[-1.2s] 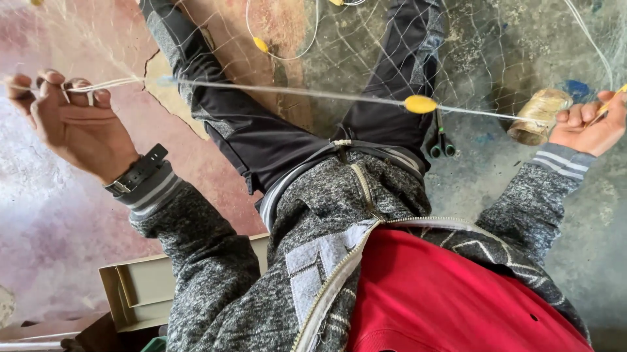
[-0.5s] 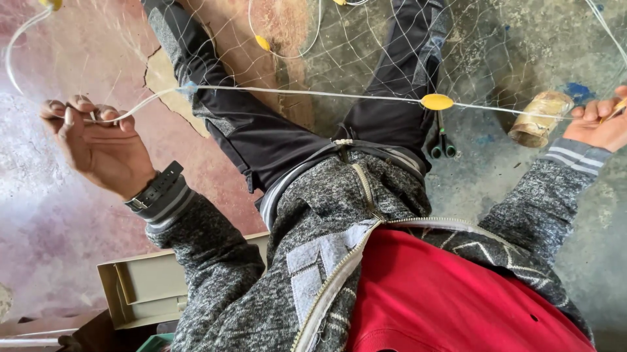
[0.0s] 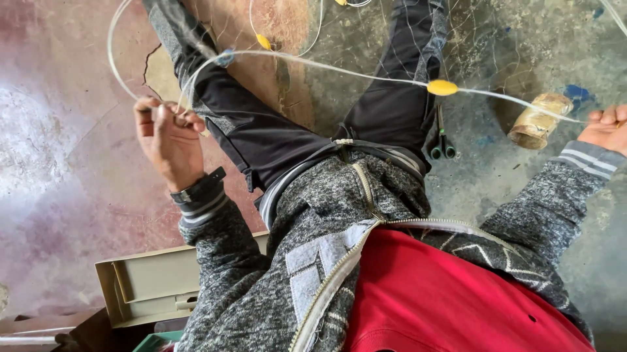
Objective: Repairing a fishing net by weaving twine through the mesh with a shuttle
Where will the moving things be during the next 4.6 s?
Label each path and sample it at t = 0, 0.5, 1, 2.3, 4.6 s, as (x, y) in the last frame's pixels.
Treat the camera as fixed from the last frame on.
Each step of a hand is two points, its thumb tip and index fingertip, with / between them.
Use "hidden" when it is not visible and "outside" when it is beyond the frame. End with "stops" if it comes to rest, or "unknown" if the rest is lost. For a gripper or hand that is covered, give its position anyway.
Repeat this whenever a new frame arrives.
fishing net with white cord and yellow floats: (323, 54) (259, 31) (266, 34) (272, 24) (324, 21)
yellow netting shuttle: (621, 110) (622, 111) (411, 87) (338, 96) outside
left hand: (164, 109)/(157, 106) (183, 92)/(163, 87) (244, 89)/(223, 81) outside (170, 33)/(173, 55)
right hand: outside outside (415, 85)/(403, 83) (342, 85)/(334, 94) outside

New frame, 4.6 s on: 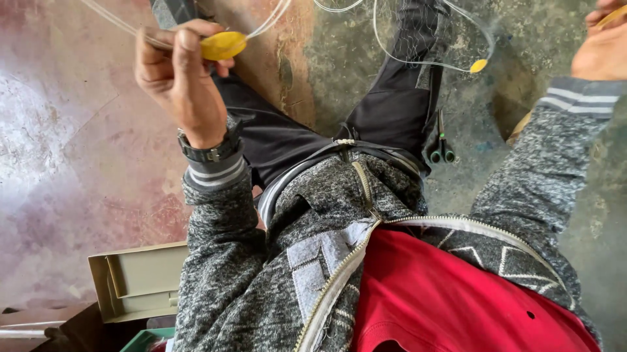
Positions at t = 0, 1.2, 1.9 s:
fishing net with white cord and yellow floats: (333, 24) (354, 25) (356, 24)
yellow netting shuttle: (612, 16) (430, 33) (475, 24)
left hand: (186, 31)/(186, 52) outside (192, 52)/(186, 52)
right hand: outside/(620, 5) (447, 14)/(432, 18) outside/(526, 7)

